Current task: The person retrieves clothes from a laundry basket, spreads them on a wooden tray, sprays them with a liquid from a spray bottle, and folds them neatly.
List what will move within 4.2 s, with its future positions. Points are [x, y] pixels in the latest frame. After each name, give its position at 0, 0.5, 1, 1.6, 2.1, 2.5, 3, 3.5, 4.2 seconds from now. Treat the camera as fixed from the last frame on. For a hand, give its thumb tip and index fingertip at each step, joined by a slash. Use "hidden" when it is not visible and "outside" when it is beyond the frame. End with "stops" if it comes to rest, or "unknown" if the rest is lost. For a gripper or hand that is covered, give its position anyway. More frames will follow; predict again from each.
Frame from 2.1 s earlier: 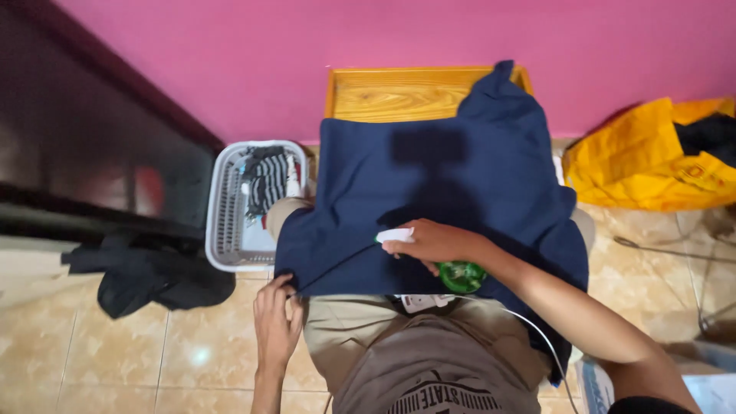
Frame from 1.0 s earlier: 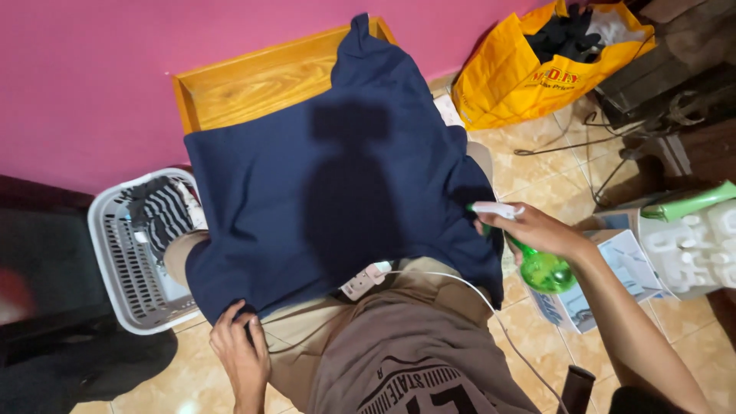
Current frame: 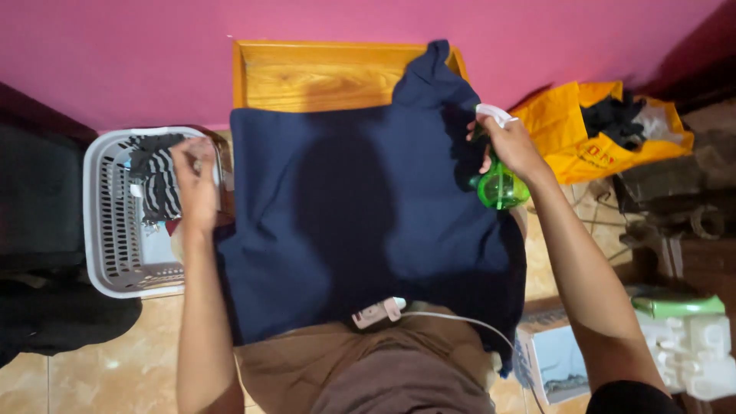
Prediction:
green spray bottle with white trigger: [500, 173] [461, 117] [341, 127] [262, 70] [261, 60] stops
navy and blue striped jersey: [368, 213] [365, 214] [361, 214] [362, 207] [364, 205] [372, 212] [371, 228] [376, 237] [376, 183]
left hand: [210, 147]/[200, 141] [232, 153]/[232, 146] [232, 154]/[236, 143] [235, 141]/[220, 111] [233, 136]/[237, 130] [229, 130]/[232, 128] [198, 163]/[202, 160] [205, 176]/[204, 156] [202, 118]/[200, 117]
right hand: [470, 116]/[468, 145] [436, 59]/[435, 66] [273, 95]/[276, 115] [244, 28]/[257, 31] [340, 54]/[342, 27] [450, 92]/[460, 84] [505, 117]/[505, 110] [494, 139]/[509, 125] [489, 99]/[491, 95]

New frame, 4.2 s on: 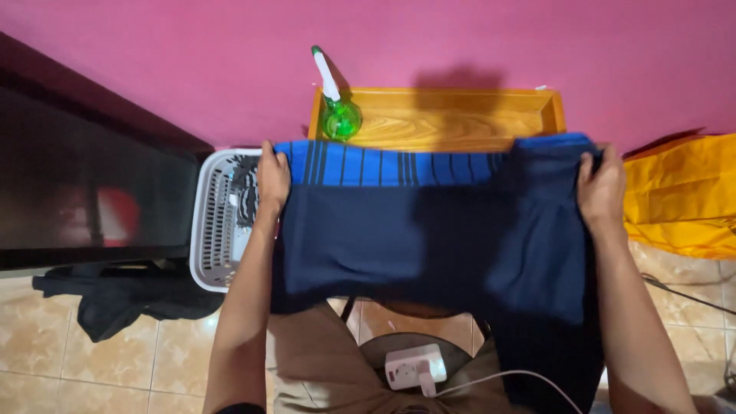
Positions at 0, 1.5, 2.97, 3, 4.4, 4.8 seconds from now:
green spray bottle with white trigger: [336, 108] [336, 108] [336, 108] [336, 108] [371, 164] [362, 250]
navy and blue striped jersey: [437, 230] [412, 240] [427, 186] [427, 187] [415, 188] [439, 188]
left hand: [278, 155]/[276, 153] [240, 301]/[249, 284] [297, 181]/[300, 183] [300, 180]/[302, 183] [308, 175]/[311, 183] [308, 183]/[314, 190]
right hand: [589, 154]/[592, 150] [602, 347]/[599, 323] [584, 171]/[598, 179] [586, 170]/[597, 178] [367, 115]/[372, 130] [323, 228]/[323, 189]

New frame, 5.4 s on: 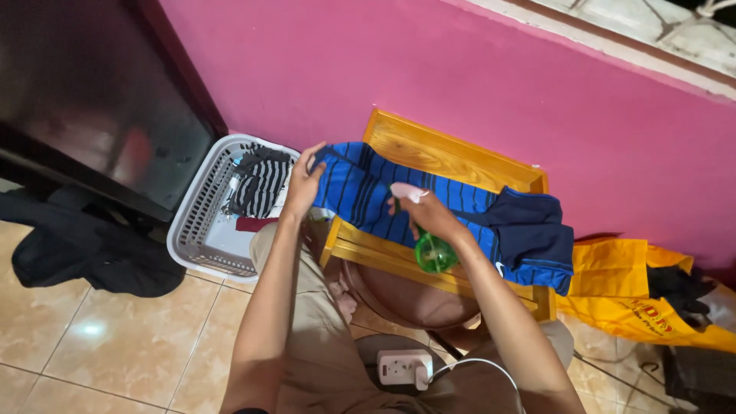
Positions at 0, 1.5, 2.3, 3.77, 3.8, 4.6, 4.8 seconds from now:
green spray bottle with white trigger: [429, 239] [474, 301] [493, 318] [495, 316] [495, 314] [482, 325] [486, 326]
navy and blue striped jersey: [443, 219] [469, 224] [515, 237] [494, 233] [494, 232] [458, 226] [462, 222]
left hand: [326, 164]/[326, 139] [365, 204]/[359, 203] [457, 251]/[456, 244] [428, 223]/[408, 211] [428, 227]/[410, 215] [391, 220]/[396, 188] [414, 218]/[415, 181]
right hand: [400, 204]/[386, 188] [461, 260]/[453, 245] [490, 278]/[476, 285] [492, 279]/[487, 267] [493, 279]/[489, 266] [476, 281]/[470, 265] [479, 279]/[464, 281]

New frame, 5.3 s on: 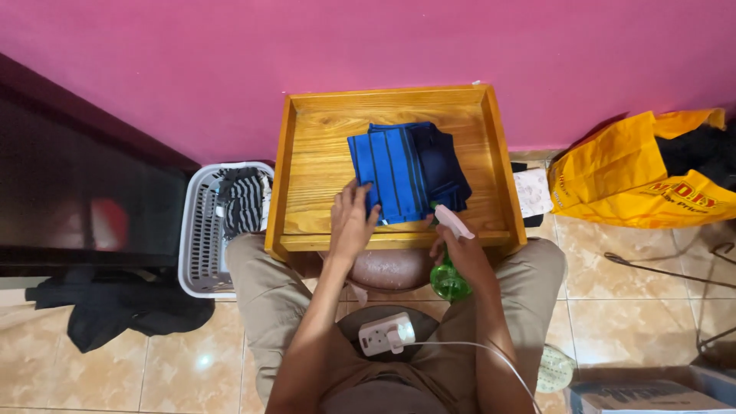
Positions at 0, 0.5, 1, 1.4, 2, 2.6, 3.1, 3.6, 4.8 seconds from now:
green spray bottle with white trigger: [451, 268] [451, 270] [450, 275] [461, 281] [409, 262] [492, 285] [495, 195] [483, 188] [469, 100]
navy and blue striped jersey: [408, 173] [408, 175] [371, 142] [373, 207] [375, 205] [380, 208] [300, 158] [134, 258] [219, 253]
left hand: [378, 209]/[370, 186] [379, 177]/[369, 176] [361, 164]/[362, 147] [394, 264]/[399, 252] [380, 260]/[377, 232] [400, 250]/[394, 213] [277, 159]/[272, 138] [148, 261]/[140, 266] [228, 285]/[219, 275]
right hand: [437, 223]/[427, 245] [438, 218]/[440, 219] [440, 223]/[433, 222] [432, 235]/[428, 230] [353, 229]/[355, 210] [443, 247]/[451, 293] [475, 172]/[493, 155] [449, 183]/[479, 155] [449, 198]/[446, 180]

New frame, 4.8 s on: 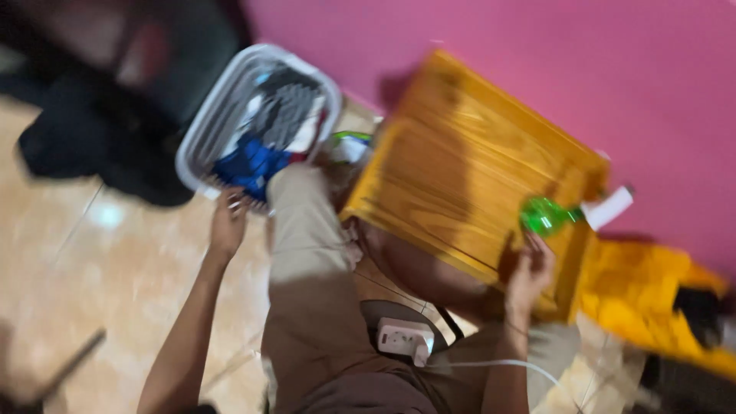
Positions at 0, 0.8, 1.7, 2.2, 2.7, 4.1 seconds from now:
white patterned shirt: [549, 255] [549, 255] [549, 255] [546, 249] outside [551, 311]
left hand: [246, 205]/[240, 189] [490, 228]/[495, 219] [541, 234]/[545, 233] [551, 235]/[552, 236] [601, 281]/[600, 230] [482, 186]/[484, 183]
right hand: [523, 249]/[535, 235] [550, 301]/[547, 306] [503, 277]/[502, 270] [524, 254]/[520, 260] outside [544, 282]/[551, 253]

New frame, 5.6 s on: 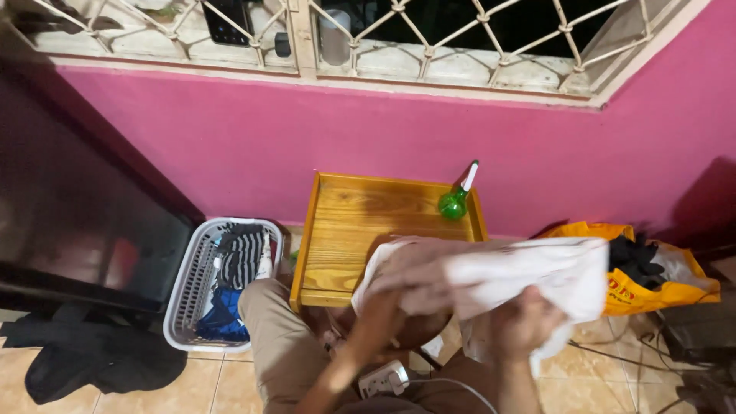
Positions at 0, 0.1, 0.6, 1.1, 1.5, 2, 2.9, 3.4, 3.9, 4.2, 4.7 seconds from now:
green spray bottle with white trigger: [458, 198] [458, 198] [458, 198] [458, 198] [458, 198] [458, 198] [501, 222] [515, 393] [517, 392] stops
white patterned shirt: [489, 282] [510, 275] [456, 197] [405, 246] [395, 267] [389, 297] [387, 307] [382, 304] [384, 293] [382, 289] [382, 286]
left hand: [412, 290]/[432, 270] [366, 281]/[384, 261] [269, 142]/[276, 133] [283, 304]/[280, 291] [280, 319]/[284, 301] [255, 355]/[265, 328] [429, 230]/[433, 228] [442, 204]/[452, 185] [488, 251]/[487, 248] [494, 245]/[497, 243] [439, 208]/[441, 198]
right hand: [539, 287]/[571, 269] [589, 272]/[610, 269] [626, 163]/[638, 150] [558, 318]/[570, 319] [500, 337]/[497, 332] outside/[515, 407] [510, 212]/[539, 205] [521, 363]/[521, 355] [522, 360]/[525, 350] [525, 360]/[528, 348] [523, 352]/[526, 347]

